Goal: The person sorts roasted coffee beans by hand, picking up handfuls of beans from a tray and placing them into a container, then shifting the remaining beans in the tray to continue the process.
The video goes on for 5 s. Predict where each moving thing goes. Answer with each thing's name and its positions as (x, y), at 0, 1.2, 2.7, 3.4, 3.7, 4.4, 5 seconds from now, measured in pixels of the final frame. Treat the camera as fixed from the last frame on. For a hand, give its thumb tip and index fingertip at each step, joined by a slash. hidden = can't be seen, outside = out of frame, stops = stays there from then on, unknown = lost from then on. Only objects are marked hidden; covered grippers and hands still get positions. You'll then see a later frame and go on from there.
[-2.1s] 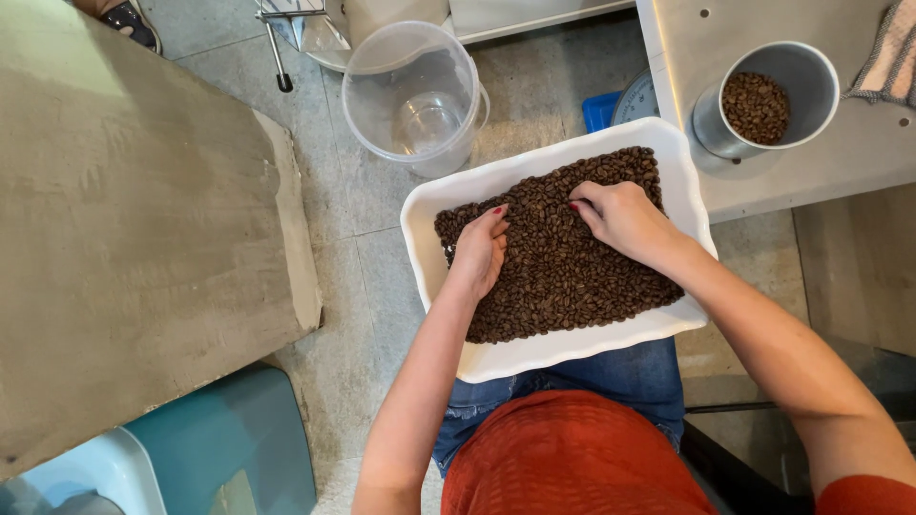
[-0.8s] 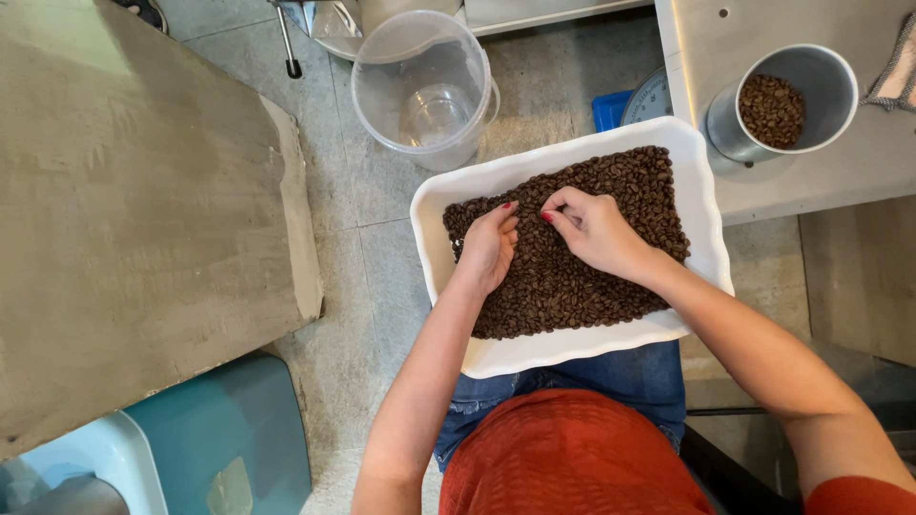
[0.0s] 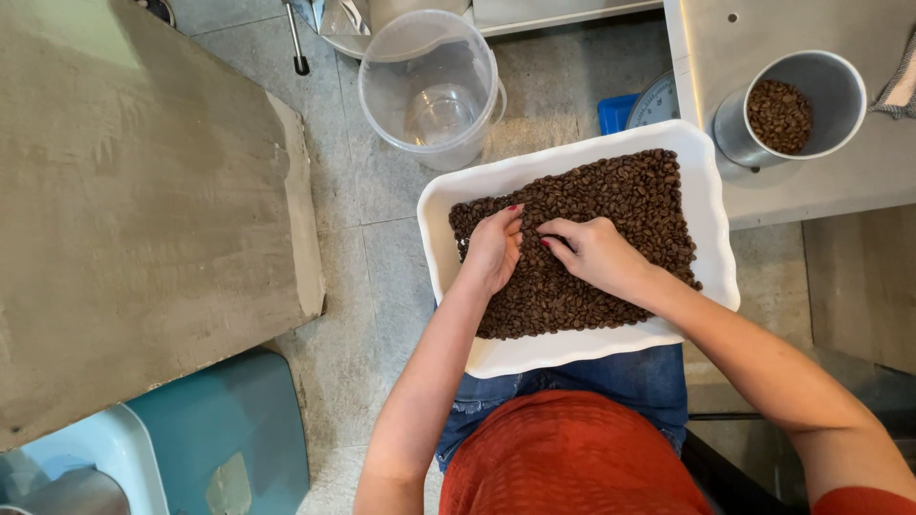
left hand: (520, 204)/(521, 200) (526, 193)/(524, 191) (521, 200)/(519, 197) (524, 203)/(521, 200) (523, 201)/(520, 199) (523, 209)/(532, 202) (535, 209)/(544, 199)
right hand: (555, 237)/(541, 232) (556, 253)/(554, 253) (571, 233)/(554, 242) (570, 238)/(562, 242) (559, 236)/(547, 233) (570, 226)/(554, 225) (554, 224)/(540, 220)

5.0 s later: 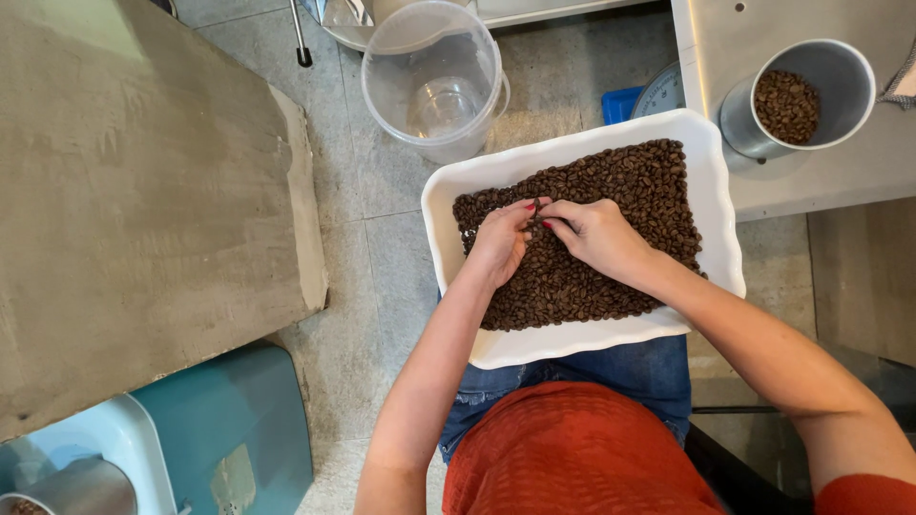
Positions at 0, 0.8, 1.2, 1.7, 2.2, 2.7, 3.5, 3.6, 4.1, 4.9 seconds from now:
left hand: (536, 204)/(545, 193) (522, 207)/(540, 200) (524, 204)/(542, 200) (512, 197)/(528, 192) (496, 249)/(478, 247) (497, 219)/(506, 220) (494, 227)/(509, 227) (493, 226)/(510, 227) (494, 225)/(513, 224) (488, 229)/(499, 234)
right hand: (555, 218)/(541, 214) (580, 206)/(560, 213) (541, 224)/(532, 221) (595, 196)/(582, 203) (586, 231)/(574, 239) (570, 243)/(551, 240) (528, 267)/(521, 266) (528, 269)/(522, 267) (553, 259)/(542, 275) (528, 270)/(519, 261)

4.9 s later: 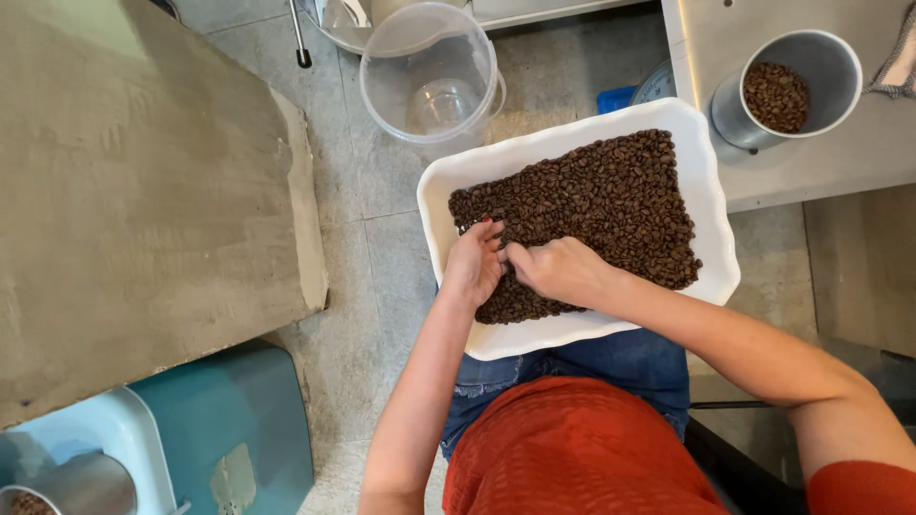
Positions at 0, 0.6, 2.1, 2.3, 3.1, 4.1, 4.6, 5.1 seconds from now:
left hand: (486, 219)/(497, 224) (492, 215)/(510, 214) (488, 212)/(503, 207) (486, 210)/(501, 203) (497, 214)/(510, 206) stops
right hand: (525, 256)/(516, 247) (609, 230)/(609, 239) (592, 206)/(578, 219) (571, 208)/(554, 206) (578, 191)/(564, 201) (548, 215)/(536, 213) (598, 179)/(595, 184) (637, 228)/(620, 219)

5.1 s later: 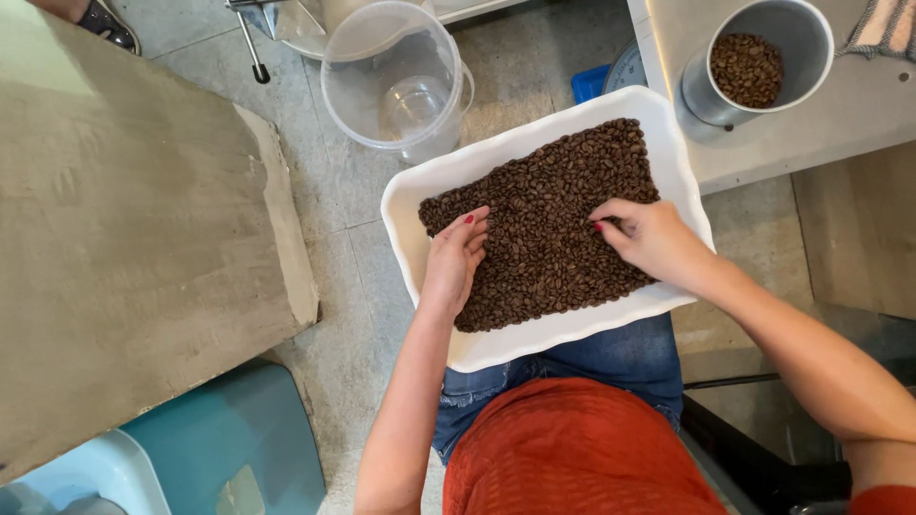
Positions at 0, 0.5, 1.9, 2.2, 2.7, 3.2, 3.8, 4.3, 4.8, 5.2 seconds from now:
right hand: (613, 225)/(596, 217) (624, 210)/(609, 216) (612, 225)/(609, 240) (602, 221)/(586, 232) (590, 216)/(574, 207) (585, 216)/(578, 210) (609, 207)/(598, 223) (576, 217)/(559, 218) (570, 255)/(555, 255) (562, 254)/(552, 251)

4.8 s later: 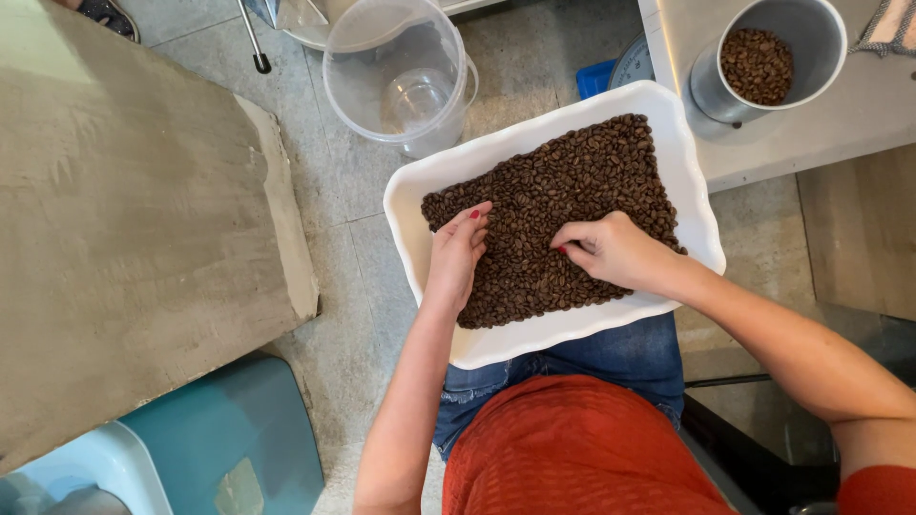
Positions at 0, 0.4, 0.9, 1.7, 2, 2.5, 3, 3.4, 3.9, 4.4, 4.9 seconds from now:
left hand: (477, 214)/(491, 201) (477, 213)/(490, 201) (476, 217)/(490, 208) (467, 216)/(481, 203) (461, 212)/(472, 194) (487, 211)/(492, 197) (548, 207)/(558, 220) (533, 207)/(553, 212) (540, 198)/(545, 211) stops
right hand: (574, 249)/(559, 249) (566, 248)/(556, 246) (560, 250)/(552, 274) (598, 227)/(582, 211) (630, 208)/(620, 185) (559, 268)/(543, 257) (765, 46)/(747, 62) (740, 40)/(742, 46) (603, 197)/(582, 193) (596, 228)/(586, 219) (590, 219)/(586, 215)

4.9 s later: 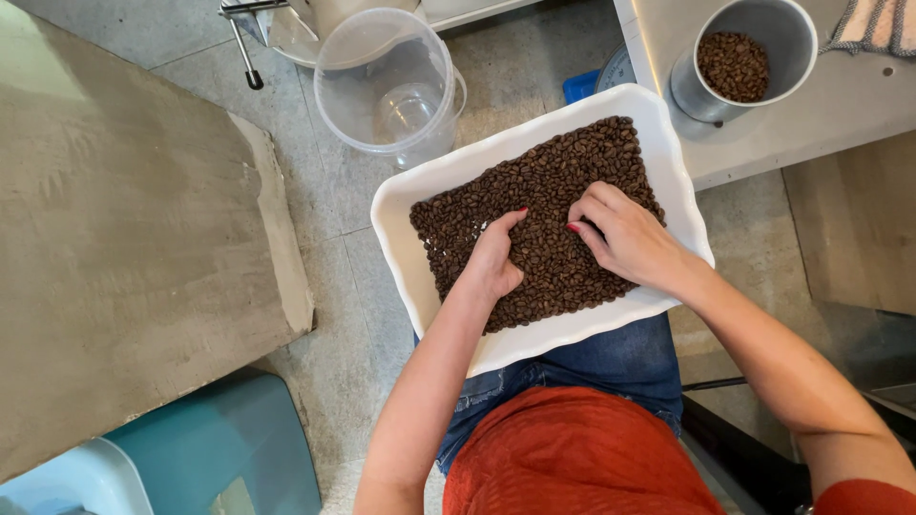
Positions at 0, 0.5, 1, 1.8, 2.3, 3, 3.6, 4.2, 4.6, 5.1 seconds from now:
right hand: (580, 224)/(576, 221) (572, 232)/(572, 225) (578, 222)/(565, 243) (558, 239)/(542, 245) (545, 249)/(535, 249) (572, 212)/(557, 208) (604, 203)/(587, 218) (590, 221)/(577, 218) (596, 216)/(582, 214) (585, 241)/(571, 239)

